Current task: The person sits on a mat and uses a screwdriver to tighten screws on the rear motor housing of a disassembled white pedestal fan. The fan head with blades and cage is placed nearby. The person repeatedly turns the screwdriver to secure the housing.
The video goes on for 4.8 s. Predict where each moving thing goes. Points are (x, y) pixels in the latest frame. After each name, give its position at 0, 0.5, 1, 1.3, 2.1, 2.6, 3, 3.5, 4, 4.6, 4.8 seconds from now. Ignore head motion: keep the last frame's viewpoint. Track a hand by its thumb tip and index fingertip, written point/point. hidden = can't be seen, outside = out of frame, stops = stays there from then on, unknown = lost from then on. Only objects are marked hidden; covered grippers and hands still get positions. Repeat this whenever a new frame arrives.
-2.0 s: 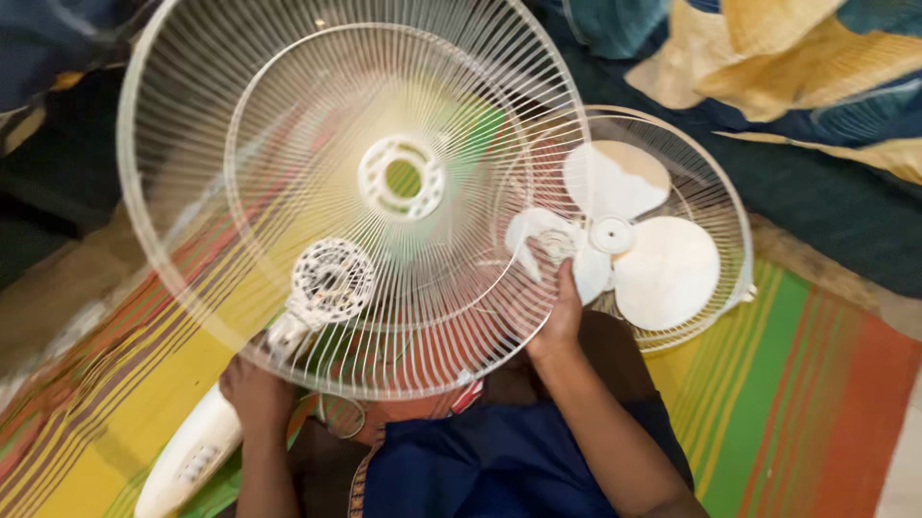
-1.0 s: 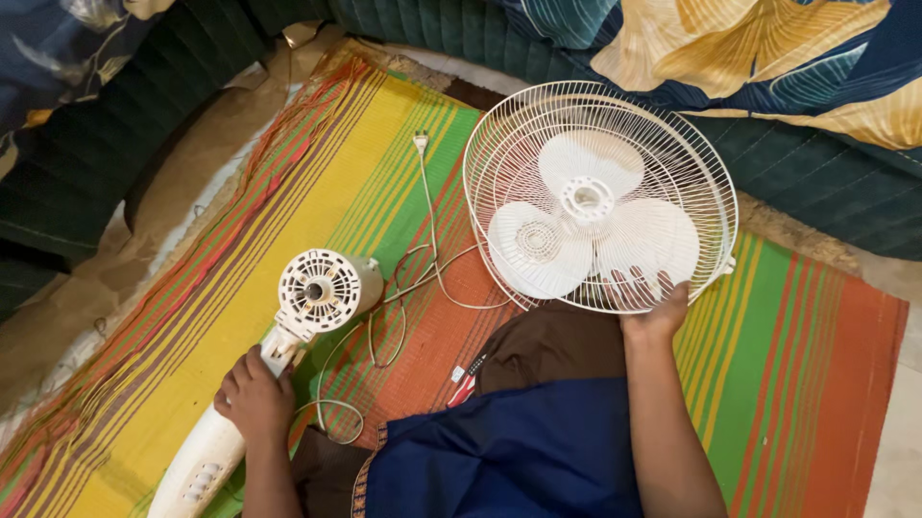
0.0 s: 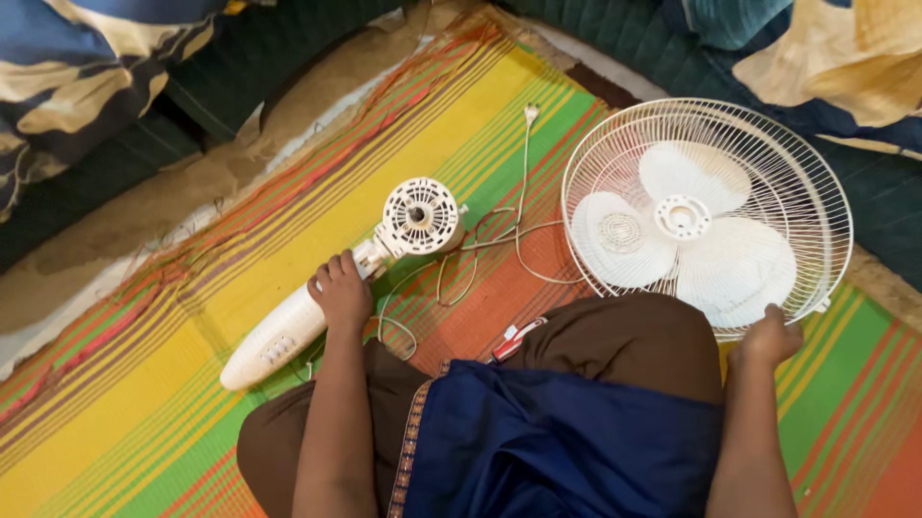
white fan body with motor housing: (370, 258) (374, 265) (377, 261) (379, 261) (400, 233) (402, 234) (407, 260) (405, 269) (404, 250) (391, 247) (394, 247)
flag-patterned screwdriver: (510, 344) (510, 344) (535, 333) (486, 300) (579, 263) (581, 258) (560, 282) (566, 284) (569, 280) (748, 368) (754, 371)
left hand: (365, 279)/(345, 252) (383, 293)/(350, 259) (386, 290)/(354, 254) (387, 288)/(356, 255) (411, 277)/(384, 220) (415, 287)/(388, 224) (421, 316)/(391, 248) (417, 325)/(387, 257) (389, 269)/(385, 242) (378, 274)/(378, 234) (381, 273)/(379, 233)
right hand: (776, 296)/(785, 290) (533, 312)/(534, 281) (483, 356)/(487, 345) (496, 313)/(496, 293) (577, 271)/(595, 228) (622, 210)/(609, 200) (577, 235)/(575, 238) (582, 233)/(577, 244) (570, 256)/(581, 250) (769, 297)/(760, 307) (735, 312)/(746, 309)

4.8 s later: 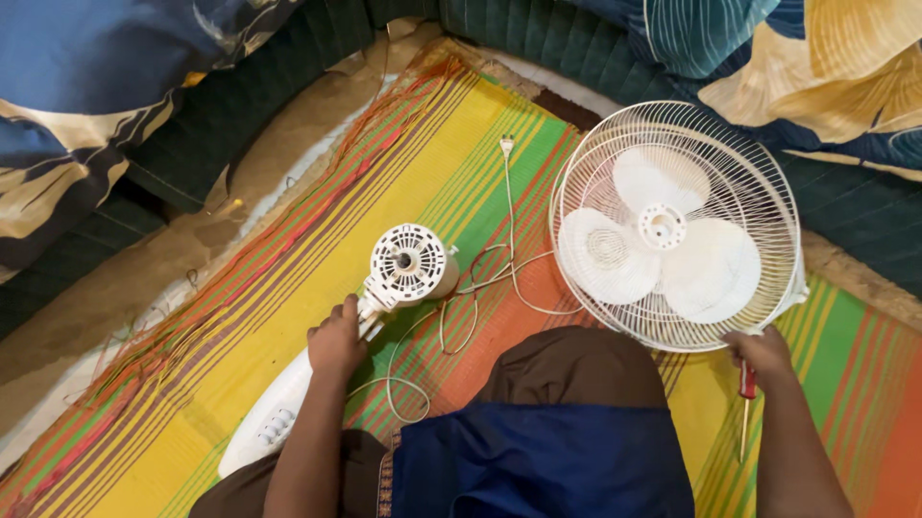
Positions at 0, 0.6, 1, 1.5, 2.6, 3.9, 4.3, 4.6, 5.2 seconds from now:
white wire rear fan grille: (668, 226) (546, 147) (520, 133) (489, 133) stops
front fan cage with white blades: (664, 233) (545, 156) (519, 142) (489, 139) stops
white fan body with motor housing: (369, 311) (379, 314) (386, 315) (393, 320) (406, 333) (406, 332) (404, 330) (405, 332) (410, 323)
flag-patterned screwdriver: (748, 381) (624, 289) (589, 283) (582, 241) (536, 269) (523, 316) (511, 305) (519, 296) (526, 286)
left hand: (359, 339)/(351, 299) (373, 343)/(364, 302) (376, 346)/(371, 306) (379, 345)/(379, 306) (392, 364)/(391, 325) (394, 365)/(389, 320) (394, 359)/(388, 312) (396, 360)/(390, 315) (393, 352)/(399, 300)
right hand: (719, 325)/(729, 320) (589, 242)/(595, 241) (571, 223)/(585, 227) (556, 233)/(588, 227) (567, 263)/(579, 245) (529, 332)/(544, 306) (535, 350)/(523, 302) (566, 323)/(535, 278) (605, 277)/(553, 262)

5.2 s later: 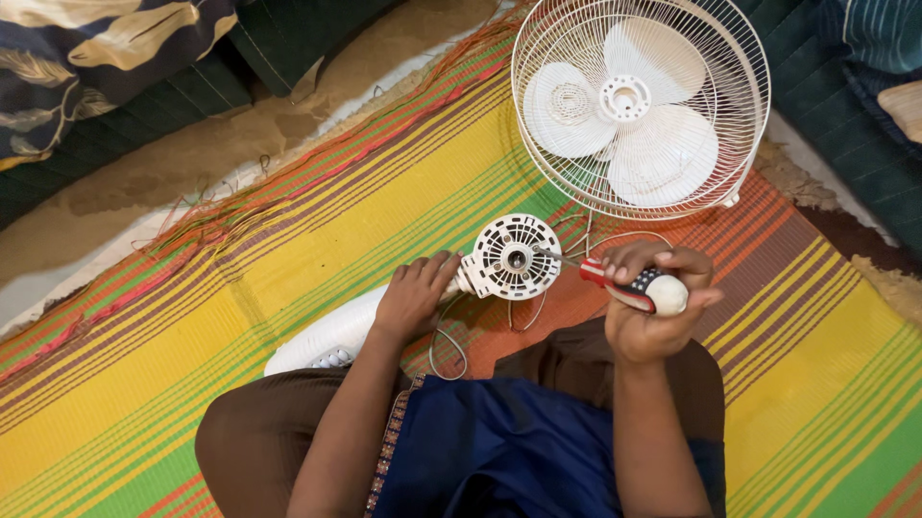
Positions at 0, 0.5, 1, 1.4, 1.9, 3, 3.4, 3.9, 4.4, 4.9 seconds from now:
flag-patterned screwdriver: (619, 281) (616, 285) (629, 266) (608, 283) (563, 251) (603, 257) (624, 274) (627, 245) (624, 262) (627, 262)
left hand: (433, 301)/(455, 252) (434, 307)/(455, 255) (436, 308)/(455, 256) (437, 305)/(455, 257) (432, 308)/(453, 258) (454, 295)/(457, 253) stops
right hand: (723, 299)/(660, 264) (608, 310)/(655, 266) (711, 292)/(701, 223) (601, 304)/(650, 270) (598, 270)/(593, 232) (670, 278)/(646, 227) (610, 287)/(666, 250) (714, 263)/(684, 207) (652, 284)/(671, 249) (727, 279)/(680, 213)

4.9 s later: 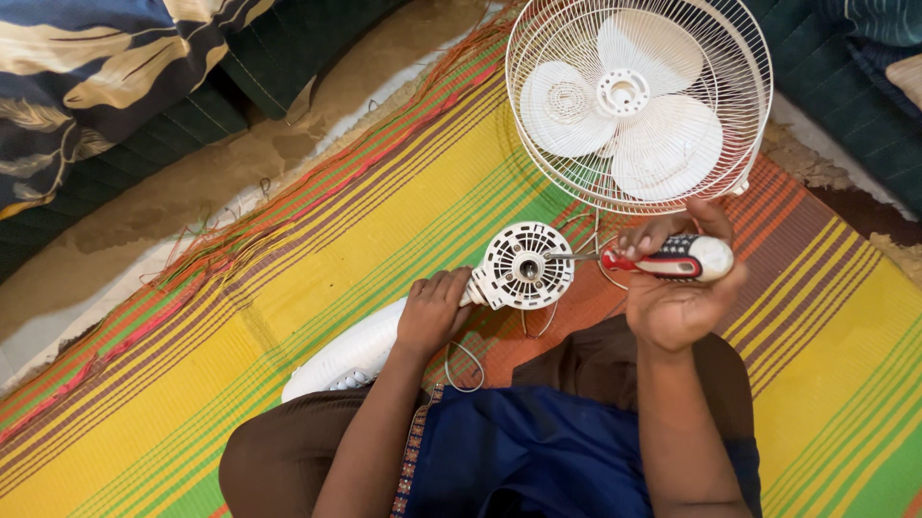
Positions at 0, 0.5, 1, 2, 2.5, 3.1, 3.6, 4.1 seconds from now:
flag-patterned screwdriver: (644, 260) (605, 262) (608, 298) (646, 261) (651, 268) (638, 273) (626, 263) (643, 269)
right hand: (748, 271)/(693, 207) (653, 296)/(635, 232) (635, 349)/(625, 274) (712, 291)/(696, 229) (689, 287)/(701, 249) (628, 290)/(674, 256) (658, 297)/(659, 231) (682, 292)/(689, 241)

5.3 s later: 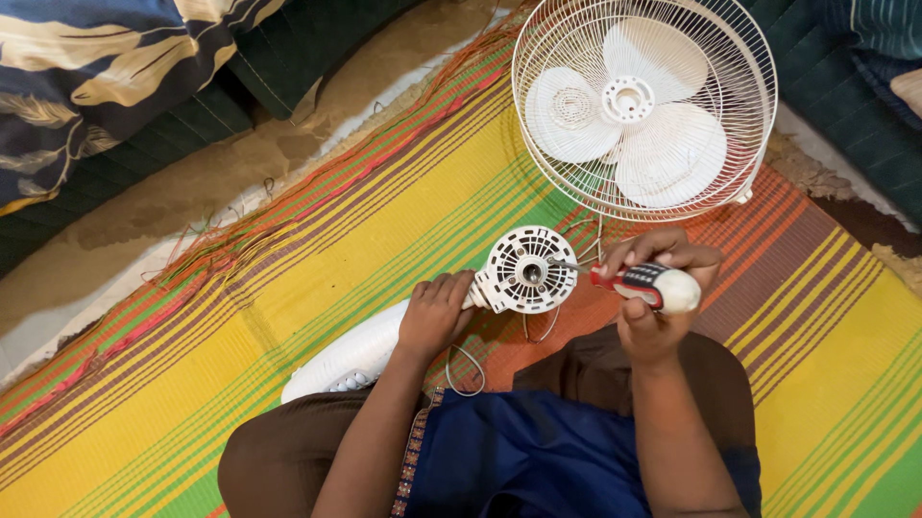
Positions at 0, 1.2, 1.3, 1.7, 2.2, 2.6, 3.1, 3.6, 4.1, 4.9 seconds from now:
flag-patterned screwdriver: (631, 281) (652, 288) (650, 287) (663, 274) (688, 247) (684, 244) (668, 254) (679, 276) (671, 276) (658, 289)
right hand: (635, 309)/(663, 260) (666, 307)/(680, 276) (663, 305)/(678, 272) (690, 286)/(689, 264) (775, 235)/(742, 228) (762, 224)/(734, 225) (757, 225)/(718, 227) (731, 282)/(729, 261) (713, 279)/(715, 263) (678, 307)/(694, 277)

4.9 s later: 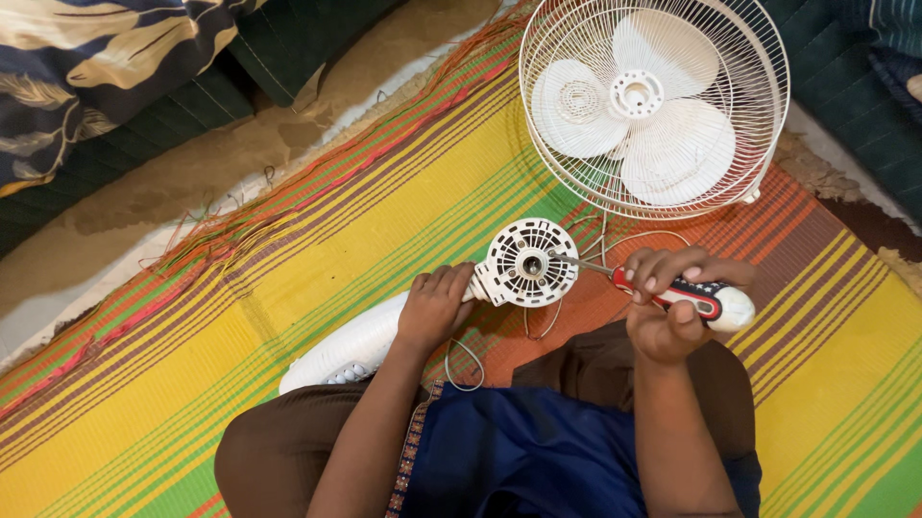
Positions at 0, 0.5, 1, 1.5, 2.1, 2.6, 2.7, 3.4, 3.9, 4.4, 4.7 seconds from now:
flag-patterned screwdriver: (664, 289) (658, 288) (645, 277) (660, 254) (603, 275) (628, 294) (626, 290) (639, 295) (629, 271) (653, 295) (650, 300)
right hand: (685, 308)/(702, 278) (670, 305)/(690, 275) (655, 298)/(687, 257) (750, 279)/(712, 225) (652, 313)/(632, 245) (642, 340)/(667, 270) (648, 334)/(661, 266) (709, 328)/(669, 270) (713, 306)/(648, 254) (743, 326)/(682, 283) (732, 331)/(677, 292)

